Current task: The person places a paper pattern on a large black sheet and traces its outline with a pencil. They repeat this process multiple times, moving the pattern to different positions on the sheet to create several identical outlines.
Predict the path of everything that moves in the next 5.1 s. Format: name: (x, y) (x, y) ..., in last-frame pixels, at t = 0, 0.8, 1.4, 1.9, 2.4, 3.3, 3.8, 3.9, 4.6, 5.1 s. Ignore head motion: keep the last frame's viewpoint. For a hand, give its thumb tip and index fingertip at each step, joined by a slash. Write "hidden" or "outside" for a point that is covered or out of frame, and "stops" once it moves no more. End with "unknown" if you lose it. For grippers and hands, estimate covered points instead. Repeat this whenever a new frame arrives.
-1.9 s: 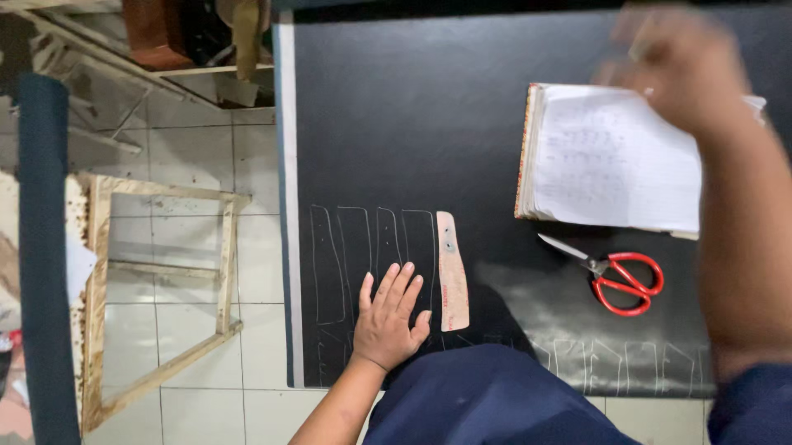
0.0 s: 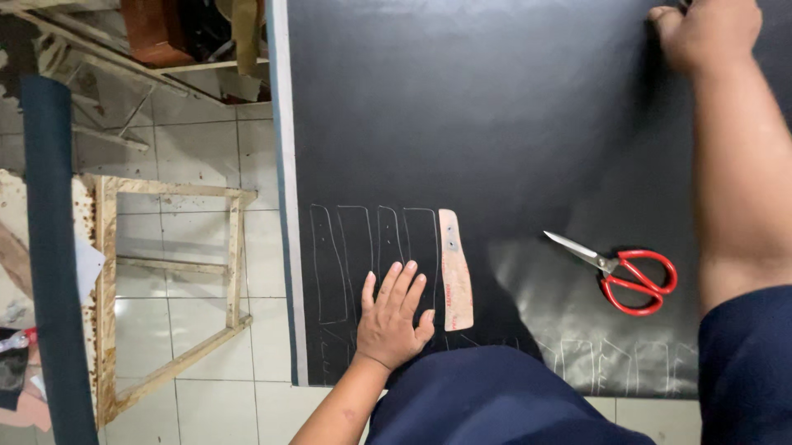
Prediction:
long pink paper pattern with two holes: (455, 271) (455, 271) (455, 271) (455, 271) (460, 266) (460, 265) (460, 267) (460, 267) (460, 251) (459, 227)
thin yellow pencil: hidden (664, 264) (538, 57) (501, 274) (499, 271) (500, 271) (498, 273) (498, 273) (496, 234) (457, 234)
red-handled scissors: (613, 267) (619, 259) (501, 59) hidden hidden hidden hidden hidden hidden hidden
left hand: (429, 313)/(421, 277) (439, 298)/(431, 261) (434, 293)/(425, 257) (442, 289)/(440, 247) (452, 279)/(452, 239) (454, 282)/(455, 244) (453, 282)/(454, 244) (453, 282)/(454, 244) (471, 273)/(463, 245) (479, 272)/(467, 252)

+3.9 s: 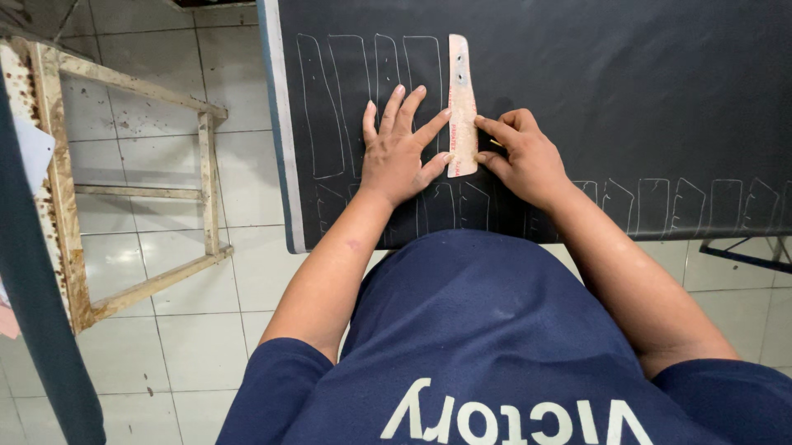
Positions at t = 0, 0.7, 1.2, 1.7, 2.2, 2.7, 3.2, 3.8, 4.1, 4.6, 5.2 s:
long pink paper pattern with two holes: (463, 108) (461, 100) (460, 78) (459, 94) (467, 99) (467, 104) (468, 105) (469, 106) (469, 107) (468, 106) (554, 41)
thin yellow pencil: (496, 142) (498, 82) (454, 96) (459, 25) (495, 133) (490, 170) (468, 154) (485, 75) (484, 60) (480, 33) (503, 89)
left hand: (449, 159)/(450, 114) (467, 153)/(458, 122) (474, 155)/(461, 135) (469, 159)/(466, 145) (462, 147)/(468, 138) (462, 153)/(464, 100) (442, 119)/(465, 102) (466, 143)/(465, 102) (465, 142)/(465, 101) (465, 149)/(458, 90) (463, 135)/(450, 84)
right hand: (480, 159)/(478, 119) (487, 88)/(487, 82) (448, 106)/(455, 102) (462, 18)/(463, 13) (495, 134)/(496, 129) (491, 176)/(488, 170) (466, 157)/(467, 153) (485, 75)/(487, 70) (485, 62)/(485, 57) (481, 50)/(481, 31) (575, 71)/(577, 82)

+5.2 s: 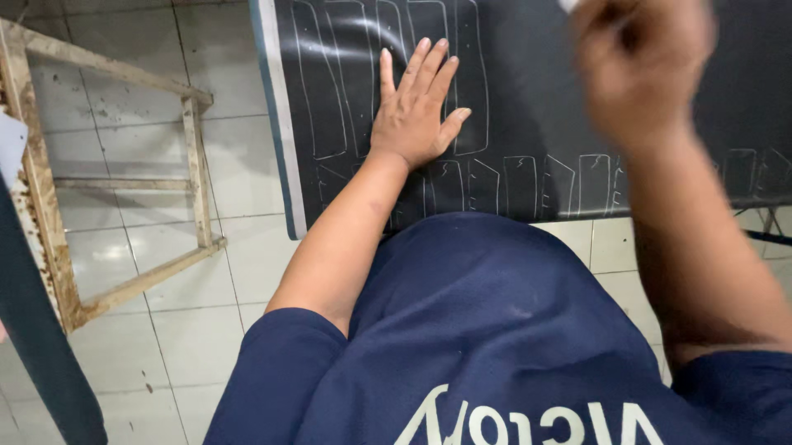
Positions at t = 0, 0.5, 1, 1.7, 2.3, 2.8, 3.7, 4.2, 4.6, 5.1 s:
long pink paper pattern with two holes: (569, 5) (505, 67) (498, 62) (496, 66) (498, 65) (495, 40) (503, 60) (502, 65) stops
thin yellow pencil: (509, 62) (527, 107) (524, 92) (523, 94) (523, 92) (498, 73) outside (525, 84) (521, 143) (508, 152)
left hand: (466, 112)/(451, 57) (490, 126)/(483, 68) (488, 126)/(481, 74) unknown
right hand: (591, 38)/(592, 50) (521, 125)/(523, 95) (507, 120)/(516, 71) (506, 121)/(514, 72) (510, 114)/(516, 77) (491, 76)/(494, 73) outside (529, 83)/(536, 76) (523, 148)/(523, 142) (506, 157)/(505, 151)

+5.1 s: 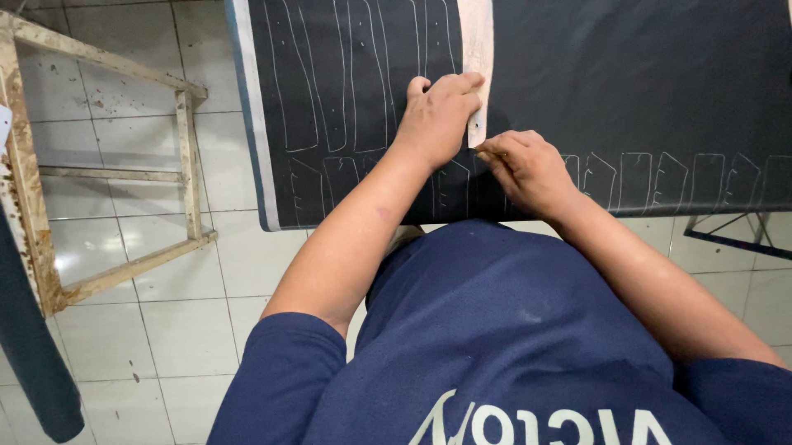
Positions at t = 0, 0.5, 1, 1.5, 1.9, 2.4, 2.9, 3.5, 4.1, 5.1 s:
long pink paper pattern with two holes: (478, 64) (477, 62) (476, 64) (477, 61) (477, 56) (474, 63) (466, 64) (481, 113) outside (514, 60)
thin yellow pencil: (485, 151) (476, 95) (487, 107) (497, 119) (577, 92) (573, 96) (558, 99) outside outside (539, 102)
left hand: (464, 114)/(477, 106) (459, 98)/(476, 92) (468, 109)/(475, 96) (468, 107)/(474, 92) (473, 120)/(476, 86) (479, 137)/(472, 88) (470, 138)/(465, 89) (485, 137)/(484, 89) (485, 139)/(470, 75) (490, 124)/(495, 78)
right hand: (483, 156)/(483, 149) (478, 102)/(478, 96) (492, 113)/(492, 107) (503, 124)/(502, 120) (572, 102)/(582, 81) (567, 107)/(578, 84) (553, 103)/(561, 81) (451, 38)/outside outside (525, 125)/(529, 86)

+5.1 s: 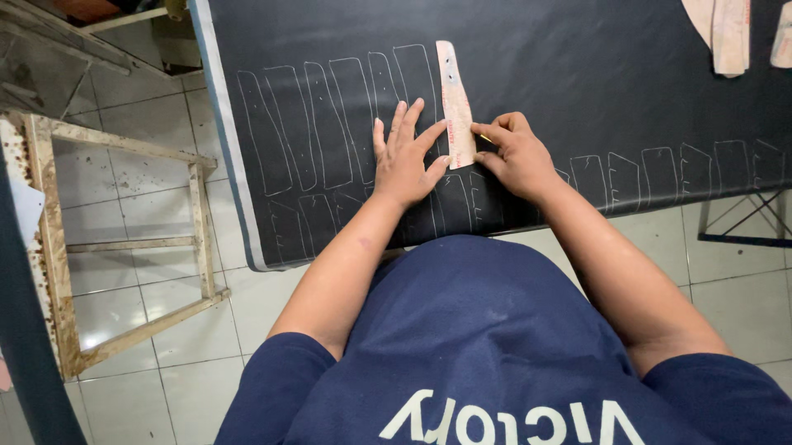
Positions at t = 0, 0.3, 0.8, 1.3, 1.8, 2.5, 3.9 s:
long pink paper pattern with two holes: (457, 106) (457, 107) (456, 108) (456, 109) (455, 109) (452, 81) (459, 106)
thin yellow pencil: (486, 137) (484, 138) (484, 138) (485, 140) (484, 142) (453, 115) (480, 103)
left hand: (448, 161)/(444, 123) (447, 162)/(444, 125) (448, 163)/(446, 126) (447, 166)/(446, 128) (447, 166)/(454, 141) (460, 161)/(455, 129) (460, 167)/(465, 147)
right hand: (479, 158)/(475, 126) (478, 158)/(474, 126) (477, 158)/(474, 127) (477, 161)/(475, 129) (477, 162)/(473, 130) (447, 108)/(452, 106) (475, 104)/(479, 98)

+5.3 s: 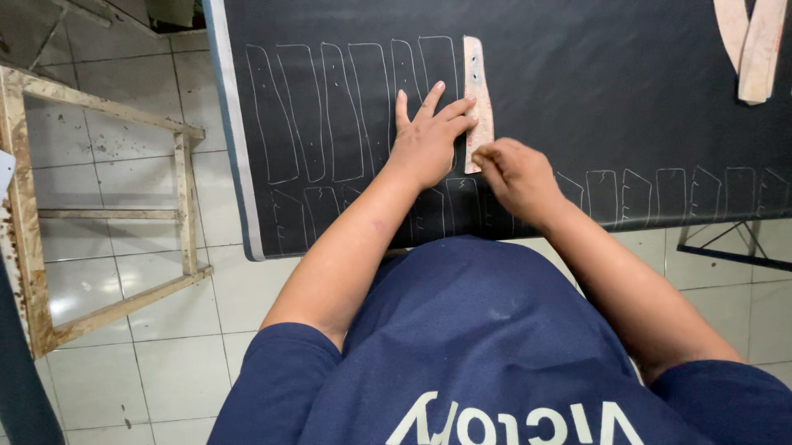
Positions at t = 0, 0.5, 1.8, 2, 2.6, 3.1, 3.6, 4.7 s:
long pink paper pattern with two holes: (479, 105) (481, 106) (479, 110) (481, 112) (515, 80) (515, 82) (515, 82) (510, 98)
thin yellow pencil: (480, 157) (495, 86) (487, 45) (492, 36) (532, 157) (547, 152) (549, 155) (534, 117)
left hand: (445, 139)/(473, 122) (470, 154)/(472, 121) (476, 166)/(472, 107) (475, 168)/(468, 103) (467, 145)/(454, 87) (461, 148)/(449, 91) (465, 152)/(455, 96) (494, 157)/(489, 110)
right hand: (477, 159)/(479, 153) (497, 87)/(498, 82) (467, 74)/(478, 36) (469, 58)/(484, 28) (525, 159)/(525, 143) (542, 155)/(544, 140) (544, 159)/(546, 143) (516, 146)/(520, 105)

